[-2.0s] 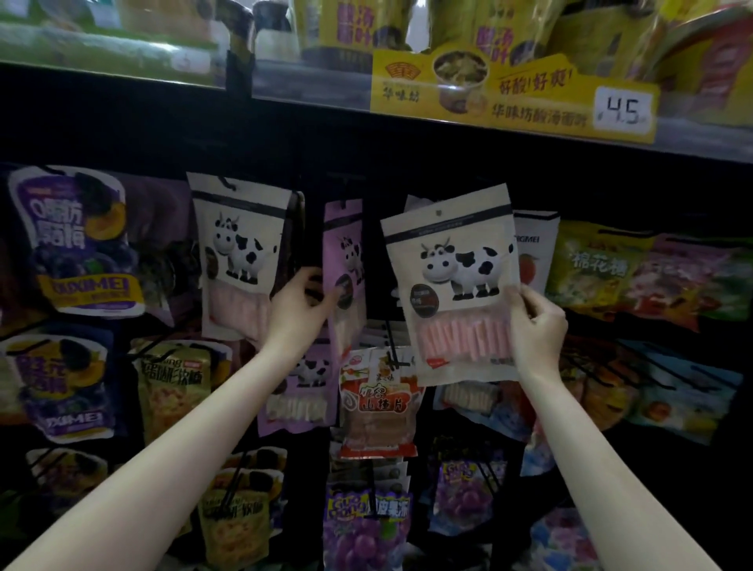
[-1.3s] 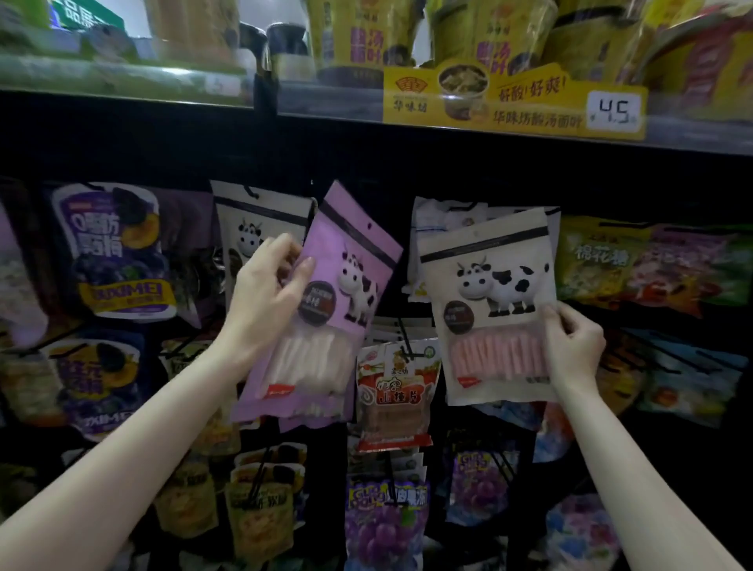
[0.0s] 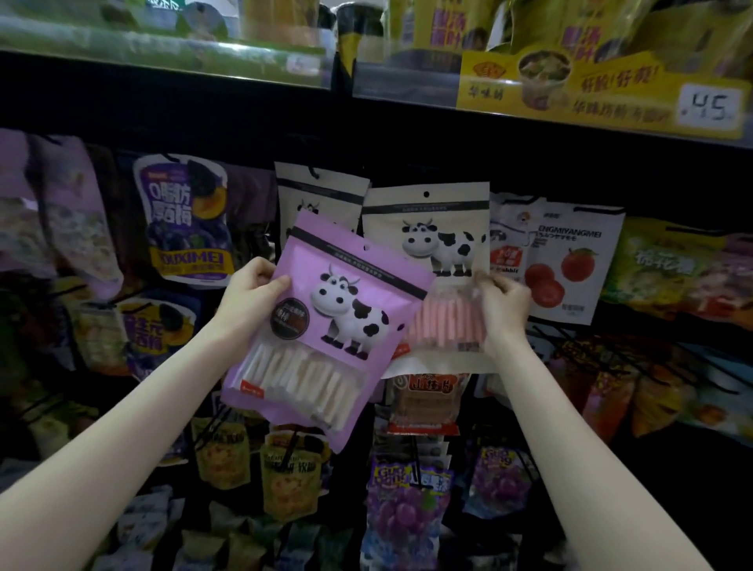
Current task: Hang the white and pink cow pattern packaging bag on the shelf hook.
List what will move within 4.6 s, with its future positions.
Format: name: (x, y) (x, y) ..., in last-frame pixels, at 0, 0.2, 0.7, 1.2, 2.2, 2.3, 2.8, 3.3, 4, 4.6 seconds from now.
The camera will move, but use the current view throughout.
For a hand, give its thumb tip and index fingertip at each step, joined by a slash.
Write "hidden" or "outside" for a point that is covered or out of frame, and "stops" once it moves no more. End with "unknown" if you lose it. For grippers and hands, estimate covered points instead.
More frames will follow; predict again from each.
white cow bag with pink candy sticks: (433, 277) (429, 279) (438, 294) (457, 458) (555, 454) (566, 456) (586, 451) (575, 448) (568, 404) (568, 404)
purple cow bag with white candy sticks: (328, 330) (329, 328) (331, 316) (322, 427) (458, 438) (461, 437) (487, 431) (481, 433) (471, 450) (357, 441)
left hand: (286, 274)/(286, 279) (284, 271)/(283, 276) (287, 263)/(287, 271) (301, 375)/(303, 374) (448, 387)/(452, 380) (452, 386)/(456, 379) (478, 384)/(480, 377) (476, 384)/(477, 377) (456, 402)/(458, 392) (340, 387)/(338, 386)
right hand: (478, 270)/(479, 267) (471, 271)/(471, 267) (476, 281)/(473, 277) (481, 420)/(489, 442) (608, 455)/(601, 455) (622, 458)/(614, 457) (650, 458)/(642, 458) (638, 450)/(634, 441) (548, 415)/(558, 391) (379, 392)/(373, 390)

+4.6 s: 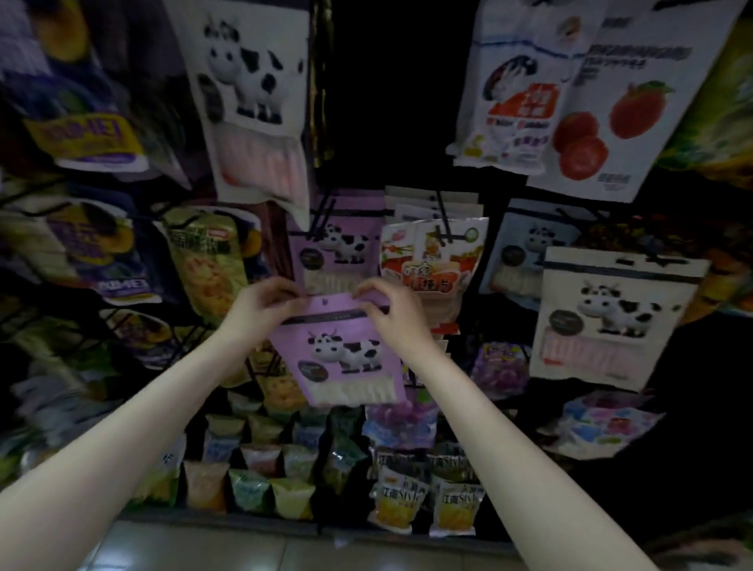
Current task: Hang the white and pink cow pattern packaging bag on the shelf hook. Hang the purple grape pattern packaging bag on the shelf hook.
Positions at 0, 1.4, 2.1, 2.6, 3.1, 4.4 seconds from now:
purple cow bag with white candy sticks: (339, 351) (339, 301) (333, 280) (316, 288) stops
purple grape candy bag: (400, 424) (400, 424) (400, 424) (400, 424) (402, 397) (529, 458)
left hand: (310, 295)/(308, 295) (277, 236)/(285, 215) (343, 290)/(359, 269) (345, 365)/(356, 342) (361, 386)/(371, 365) (535, 430)/(522, 429)
right hand: (358, 300)/(350, 298) (360, 261)/(340, 228) (463, 263)/(466, 233) (432, 385)/(433, 348) (429, 381)/(431, 382) (563, 429)/(563, 430)

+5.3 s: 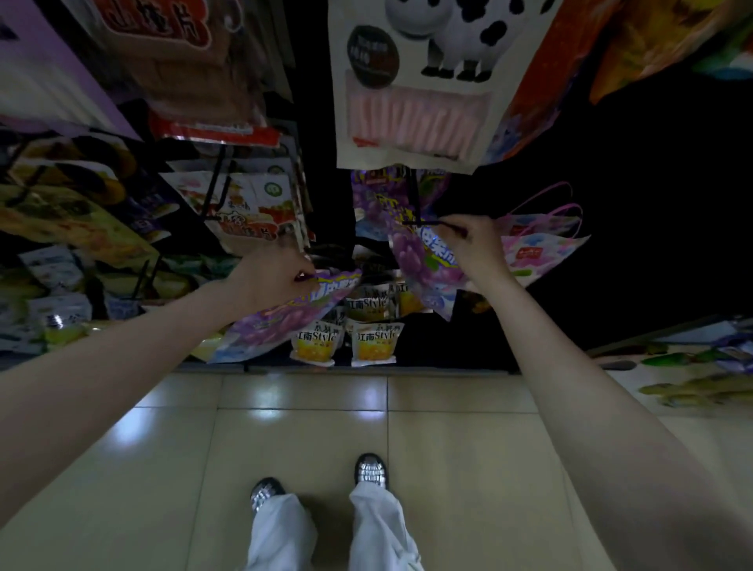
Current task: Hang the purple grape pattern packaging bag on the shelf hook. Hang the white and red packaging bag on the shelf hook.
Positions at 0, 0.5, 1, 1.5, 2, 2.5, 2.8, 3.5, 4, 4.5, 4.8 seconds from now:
purple grape candy bag: (288, 316) (330, 320) (357, 297) (419, 259) (410, 261) (415, 254) (416, 261) (404, 229) (381, 230) stops
purple grape candy bag: (426, 261) (416, 269) (394, 237) (394, 237) hidden hidden hidden hidden hidden hidden hidden
white and red hawthorn slice bag: (182, 53) (182, 53) (182, 53) (182, 53) (182, 53) (182, 53) (182, 53) (182, 53) (182, 53) (182, 53) (165, 0)
left hand: (322, 277)/(306, 283) (345, 271)/(330, 277) (379, 261)/(364, 268) (395, 211)/(400, 218) (404, 204)/(405, 205) (400, 210)/(401, 202) (395, 211)/(401, 204) (323, 261)/(329, 225) (207, 260)/(205, 223) (74, 168)/(76, 109) outside
right hand: (434, 224)/(431, 222) (433, 222)/(429, 219) (431, 258)/(426, 231) (445, 217)/(450, 225) (437, 208)/(443, 219) (438, 207)/(439, 213) (439, 206)/(445, 210) (381, 235)/(388, 197) (275, 223)/(290, 176) (158, 63)/outside outside

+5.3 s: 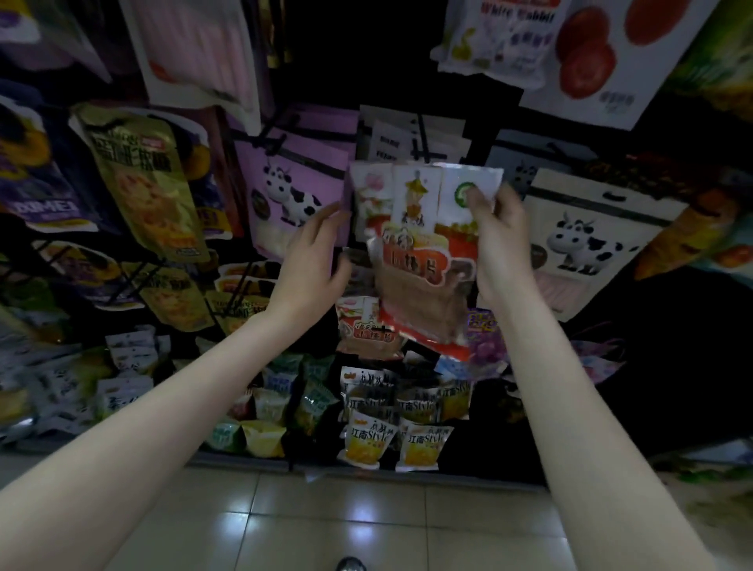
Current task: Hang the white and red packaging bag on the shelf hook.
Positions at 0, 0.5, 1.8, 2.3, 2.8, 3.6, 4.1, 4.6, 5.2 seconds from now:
white cow bag with pink candy sticks: (582, 245) (582, 245) (582, 245) (578, 245) (584, 273) (391, 299) (359, 289) (381, 292) (404, 241)
white and red hawthorn slice bag: (424, 257) (392, 410) (385, 343) (387, 351) stops
white bag with red bayberry picture: (414, 144) (414, 144) (414, 144) (414, 144) (414, 144) (414, 144) (414, 172) (487, 265) (525, 257)
left hand: (345, 248)/(348, 210) (359, 365)/(367, 366) (353, 319)/(371, 307) (413, 286)/(429, 276) (460, 259)/(482, 247) (391, 235)/(393, 238) (357, 217)/(356, 215) (382, 208)/(380, 210) (411, 156)/(399, 154)
right hand: (465, 190)/(459, 179) (417, 367)/(416, 379) (414, 343)/(411, 307) (575, 279)/(627, 263) (646, 230)/(647, 222) (462, 199)/(459, 188) (434, 176)/(429, 175) (486, 202)/(482, 229) (520, 195)/(546, 224)

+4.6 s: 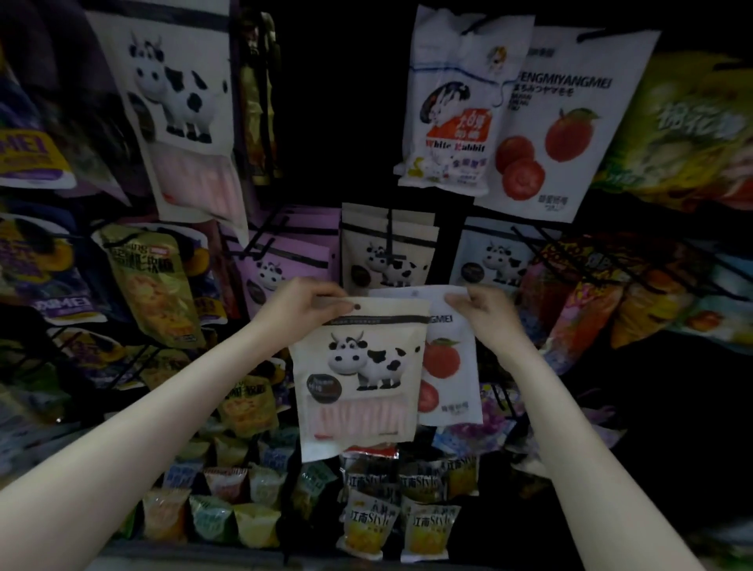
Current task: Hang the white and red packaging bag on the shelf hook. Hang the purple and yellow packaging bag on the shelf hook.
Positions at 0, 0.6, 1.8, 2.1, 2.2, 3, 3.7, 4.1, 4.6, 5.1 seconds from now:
white cow bag with pink candy sticks: (359, 374) (383, 322) (380, 308) stops
white bag with red bayberry picture: (442, 356) (468, 349) (505, 398) (532, 415) (548, 417) (609, 139) (562, 141) (559, 129) stops
left hand: (353, 302)/(352, 302) (380, 253)/(371, 250) (427, 344)/(440, 316) (496, 368)/(497, 337) (512, 360)/(510, 335) (584, 79)/outside (541, 146)/(541, 84) (505, 269)/(509, 229) (361, 314)/(367, 284) (158, 282)/(169, 244)
right hand: (448, 291)/(447, 314) (477, 285)/(497, 313) (552, 350)/(556, 376) (576, 368)/(564, 366) (592, 361)/(580, 358) (722, 48)/(705, 13) (637, 111)/(641, 38) (642, 226)/(619, 208) (458, 257)/(439, 228) (224, 194)/(258, 162)

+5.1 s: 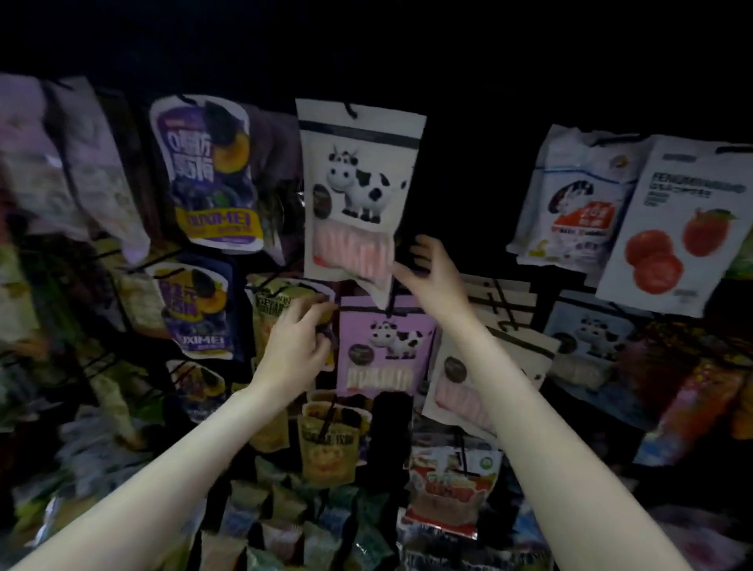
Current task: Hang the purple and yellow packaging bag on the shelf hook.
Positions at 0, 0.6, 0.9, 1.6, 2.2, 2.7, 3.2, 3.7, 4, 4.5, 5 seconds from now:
white cow bag with pink candy sticks: (355, 198) (358, 202) (426, 314) (482, 416) (490, 410) (489, 400) (479, 348) (435, 359) stops
purple cow bag with white candy sticks: hidden hidden (362, 188) (362, 188) (362, 188) (362, 188) (362, 188) (360, 192) (336, 196) (290, 316) (358, 399)
left hand: (321, 331)/(331, 300) (285, 240)/(264, 197) (387, 316)/(361, 235) (458, 396)/(454, 320) (464, 388)/(461, 320) (467, 373)/(462, 323) (366, 375)/(375, 351) (293, 311)/(301, 282) (262, 296)/(273, 263) (276, 288)/(255, 218) (331, 361)/(349, 307)
right hand: (388, 263)/(410, 238) (405, 163)/(409, 194) (478, 286)/(513, 222) (521, 394)/(531, 342) (528, 388)/(534, 342) (523, 379)/(521, 331) (459, 396)/(452, 359) (379, 211)/(388, 208) (381, 174)/(378, 180) (356, 290)/(372, 235) (424, 388)/(418, 333)

